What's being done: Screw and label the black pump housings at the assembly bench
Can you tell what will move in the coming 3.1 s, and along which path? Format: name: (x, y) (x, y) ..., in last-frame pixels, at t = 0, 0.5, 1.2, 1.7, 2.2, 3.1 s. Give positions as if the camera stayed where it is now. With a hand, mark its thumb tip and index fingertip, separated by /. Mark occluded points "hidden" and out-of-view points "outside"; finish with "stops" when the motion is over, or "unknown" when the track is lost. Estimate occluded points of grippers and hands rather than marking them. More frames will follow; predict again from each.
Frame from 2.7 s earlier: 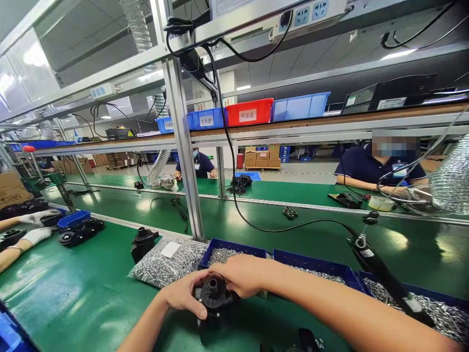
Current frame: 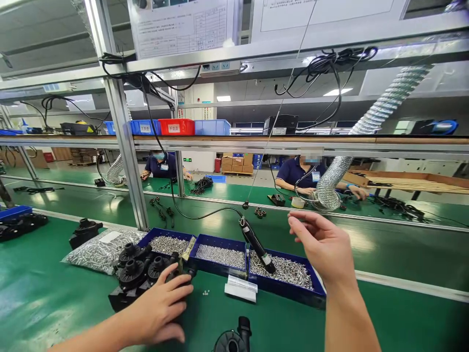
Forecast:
black electric screwdriver: (256, 245) (257, 247) (258, 247) (258, 245) (250, 273) (273, 277)
black pump housing: (177, 286) (173, 297) stops
right hand: (287, 220)/(287, 216) (251, 231)/(249, 228) (251, 233)/(251, 226) (246, 240)/(252, 241) (224, 256)/(234, 251) (233, 261)/(244, 253)

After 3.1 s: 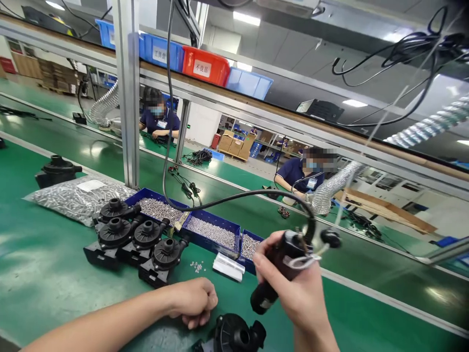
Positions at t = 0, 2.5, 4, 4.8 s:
black electric screwdriver: (280, 271) (269, 296) (270, 271) (276, 275)
black pump housing: (234, 336) hidden (236, 320) (237, 320)
right hand: (256, 253)/(266, 246) (251, 308)/(260, 288) (251, 250)/(258, 254) (262, 268)/(266, 261)

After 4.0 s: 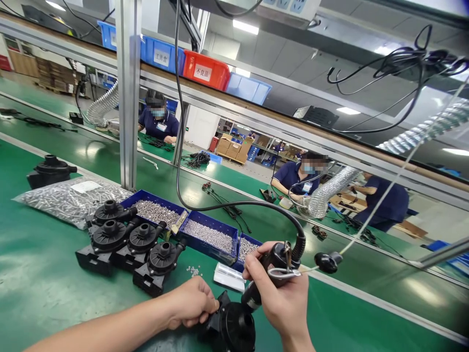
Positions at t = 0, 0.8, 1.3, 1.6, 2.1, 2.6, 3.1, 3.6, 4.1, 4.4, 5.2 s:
black electric screwdriver: (268, 276) (274, 280) (281, 286) (269, 281) (262, 279) stops
left hand: (232, 310)/(208, 313) (213, 330)/(216, 318) (218, 324)/(220, 319) (216, 323)/(219, 315) (216, 322)/(217, 315) (214, 321)/(217, 313) (216, 323)/(217, 314) (218, 323)/(217, 312) (217, 323)/(218, 311) (222, 325)/(217, 313) (215, 322)/(215, 314)
right hand: (249, 254)/(256, 258) (260, 272)/(265, 266) (277, 271)/(283, 267) (264, 263)/(268, 261) (250, 268)/(256, 260) (286, 279)/(253, 252) (273, 274)/(256, 255) (273, 273)/(256, 256) (275, 274)/(256, 257) (273, 275)/(256, 257) (295, 282)/(257, 253)

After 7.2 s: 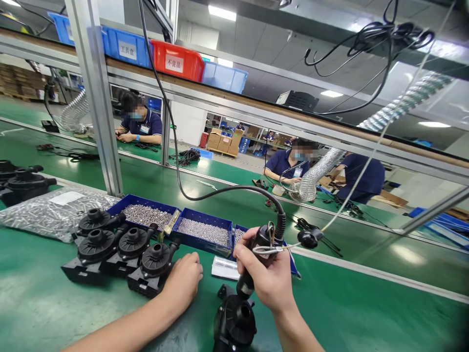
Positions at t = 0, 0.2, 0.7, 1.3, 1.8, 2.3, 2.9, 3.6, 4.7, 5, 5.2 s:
black electric screwdriver: (256, 261) (256, 261) (258, 260) (259, 263) (272, 270) (255, 268) (254, 271) (255, 270) (257, 256) stops
left hand: (198, 273)/(198, 282) (197, 275)/(202, 278) (224, 319)/(216, 320) (233, 332)/(218, 314) (232, 326)/(219, 308) (233, 325)/(221, 310) (234, 327)/(221, 313) (233, 324)/(221, 310) (198, 269)/(200, 277) (218, 294)/(217, 304) (235, 309)/(223, 321)
right hand: (238, 245)/(242, 241) (237, 246)/(242, 242) (239, 245)/(243, 242) (243, 254)/(247, 249) (254, 260)/(262, 255) (237, 261)/(243, 253) (235, 272)/(241, 260) (237, 271)/(243, 263) (241, 244)/(253, 227) (243, 240)/(254, 224) (244, 244)/(254, 226)

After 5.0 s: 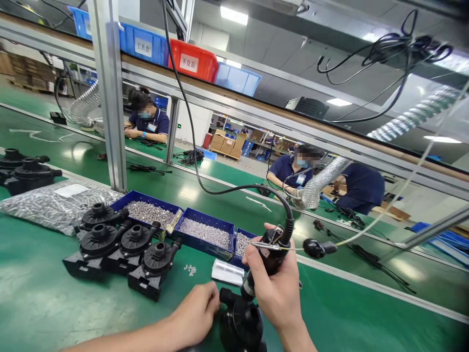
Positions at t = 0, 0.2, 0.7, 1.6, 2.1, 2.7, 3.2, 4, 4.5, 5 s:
black electric screwdriver: (265, 262) (267, 263) (273, 268) (273, 279) (268, 275) (267, 275) (266, 274) (267, 274) (266, 278) (269, 281)
left hand: (218, 298)/(216, 308) (235, 315)/(222, 326) (236, 336)/(223, 326) (247, 327)/(227, 313) (248, 324)/(227, 312) (248, 321)/(227, 313) (245, 321)/(225, 310) outside/(243, 288) outside/(246, 292) outside/(246, 287)
right hand: (250, 245)/(261, 229) (251, 249)/(262, 231) (260, 248)/(266, 248) (270, 256)/(277, 252) (258, 255)/(265, 252) (256, 256)/(263, 254) (252, 261)/(260, 260) (253, 261)/(260, 258) (250, 259)/(256, 260) (249, 262)/(256, 261)

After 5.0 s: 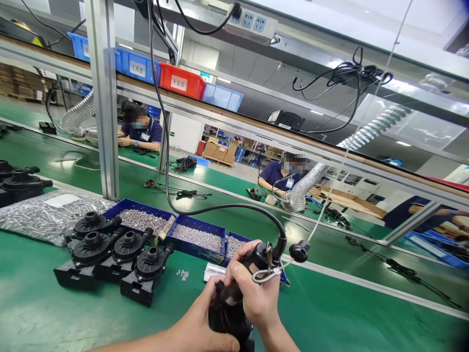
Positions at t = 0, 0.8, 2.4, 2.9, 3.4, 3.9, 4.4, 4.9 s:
black electric screwdriver: (249, 273) (316, 279) (378, 310) (388, 316) (385, 315) (382, 315) (316, 279) (289, 270)
black pump housing: (147, 272) (147, 272) (147, 272) (147, 272) (150, 272) (215, 309) (216, 318) (216, 318)
black pump housing: (231, 319) (234, 343) hidden hidden hidden hidden hidden hidden
left hand: outside/(234, 286) outside/(232, 324) unknown
right hand: (232, 257)/(239, 257) (323, 255)/(325, 252) (385, 293)/(384, 285) (367, 289)/(379, 285) unknown

